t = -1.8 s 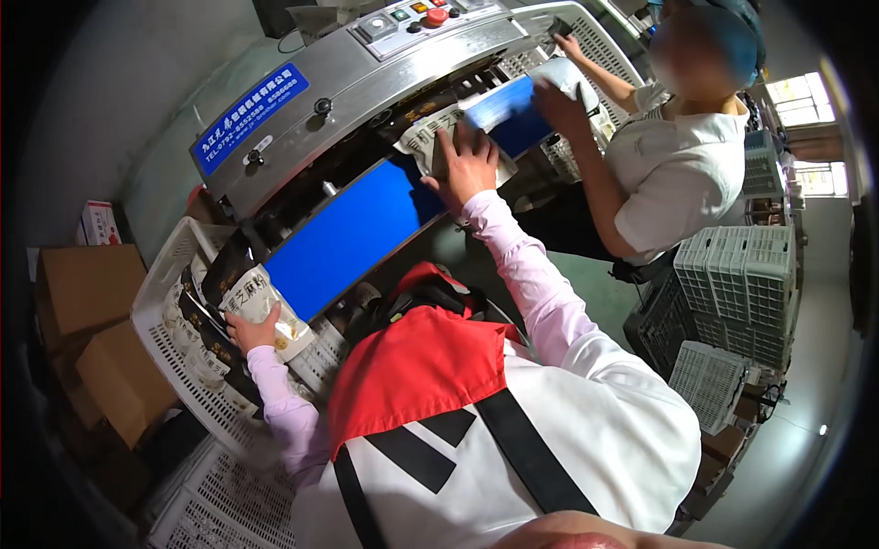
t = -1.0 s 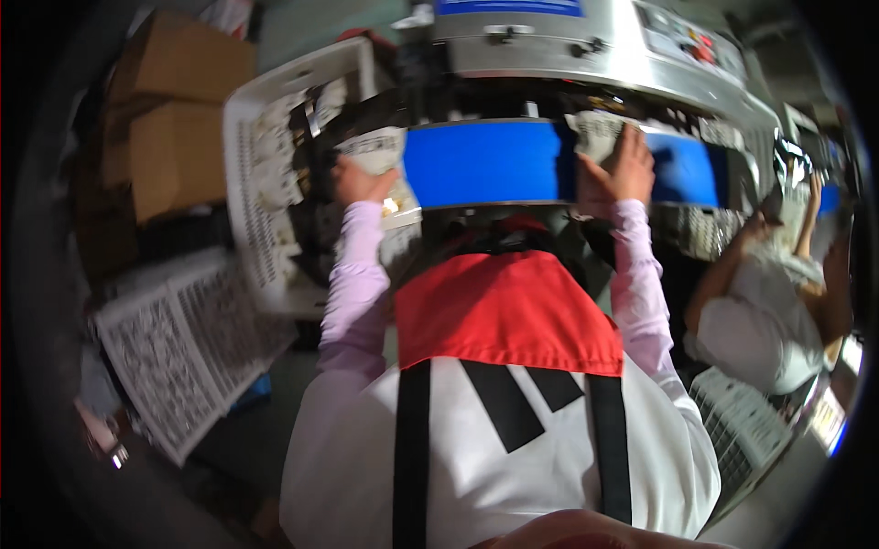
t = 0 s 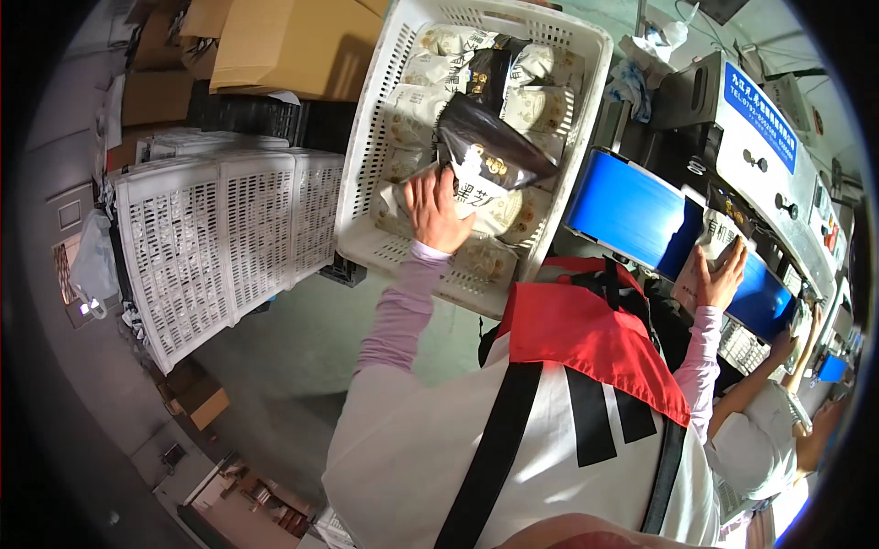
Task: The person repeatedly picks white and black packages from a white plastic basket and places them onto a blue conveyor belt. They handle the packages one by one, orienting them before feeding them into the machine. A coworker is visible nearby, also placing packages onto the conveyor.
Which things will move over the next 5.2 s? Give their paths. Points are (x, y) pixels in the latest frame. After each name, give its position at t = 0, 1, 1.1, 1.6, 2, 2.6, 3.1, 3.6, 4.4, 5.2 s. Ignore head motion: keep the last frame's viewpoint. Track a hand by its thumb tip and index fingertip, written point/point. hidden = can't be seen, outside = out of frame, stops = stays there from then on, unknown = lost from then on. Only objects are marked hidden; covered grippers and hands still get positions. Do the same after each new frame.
white and black pouch: (470, 176) (403, 154) stops
white and black pouch: (713, 250) (670, 228) (670, 228) (647, 207) (625, 190) (582, 177) (496, 198) (398, 207) (389, 207) (389, 207)
white and black pouch: hidden (805, 346) (805, 346) (805, 346) (783, 322) (759, 287) (744, 277) (733, 270) (726, 271) (694, 250)
left hand: (469, 204)/(453, 167) (571, 187)/(554, 150) (596, 199)/(577, 159) (622, 221)/(597, 156) (607, 210)/(578, 145) (584, 207)/(541, 141) (485, 237)/(461, 177) (398, 215)/(399, 186) (477, 192)/(460, 156) (656, 254)/(655, 194)
right hand: (699, 249)/(741, 238) (680, 287)/(701, 270) (683, 290)/(703, 273) (707, 315)/(722, 305) (751, 294)/(776, 288) (738, 278)/(765, 276) (734, 280)/(761, 277) (722, 278)/(755, 274) (683, 260)/(716, 244) (736, 313)/(748, 307)

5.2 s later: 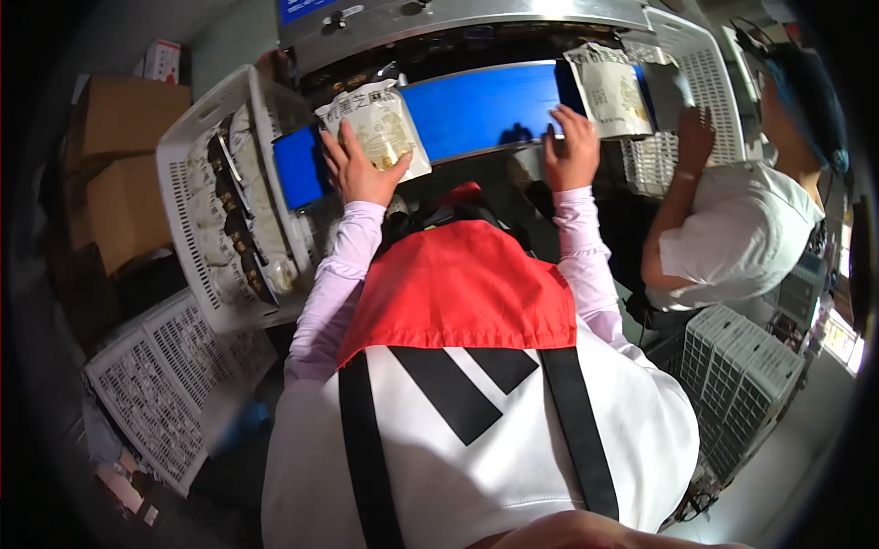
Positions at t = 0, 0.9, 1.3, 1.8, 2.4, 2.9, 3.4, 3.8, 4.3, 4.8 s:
white and black pouch: (374, 126) (315, 147) (293, 156) (264, 169) (258, 139) (248, 139) (241, 110) stops
white and black pouch: (608, 89) (548, 87) (508, 89) (465, 92) (389, 94) (339, 105) (277, 115) (351, 113) (337, 119) (317, 125)
white and black pouch: hidden (664, 89) (664, 89) (664, 89) (664, 89) (664, 89) (664, 89) (664, 89) (520, 70) (493, 70)
right hand: (550, 132)/(553, 113) (553, 94)/(592, 62) (534, 96)/(573, 63) (519, 108)/(557, 67) (470, 116)/(509, 69) (435, 122)/(471, 73) (389, 134)/(424, 84) (371, 143)/(387, 105) (510, 127)/(544, 101) (470, 114)/(525, 72)

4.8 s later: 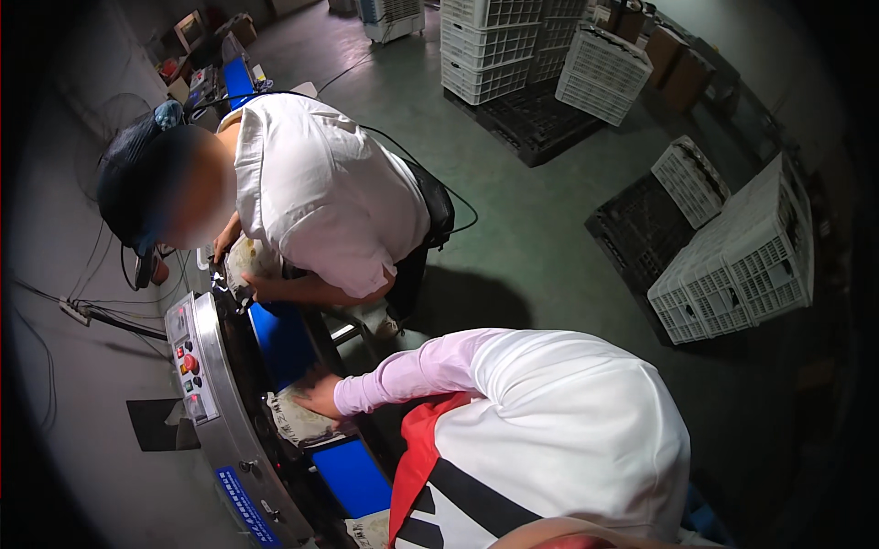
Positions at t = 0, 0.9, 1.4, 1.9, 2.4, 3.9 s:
white and black pouch: (369, 531) outside outside outside hidden hidden
white and black pouch: (302, 414) (327, 456) (347, 447) (365, 488) (374, 518) outside
left hand: (358, 490)/(361, 495) outside/(424, 545) outside (409, 545)/(414, 546) (368, 523)/(367, 531) outside
right hand: (339, 430)/(295, 397) (361, 464)/(318, 430) (369, 461)/(325, 444) (387, 480)/(348, 470) (367, 451)/(339, 447) (381, 446)/(370, 449)

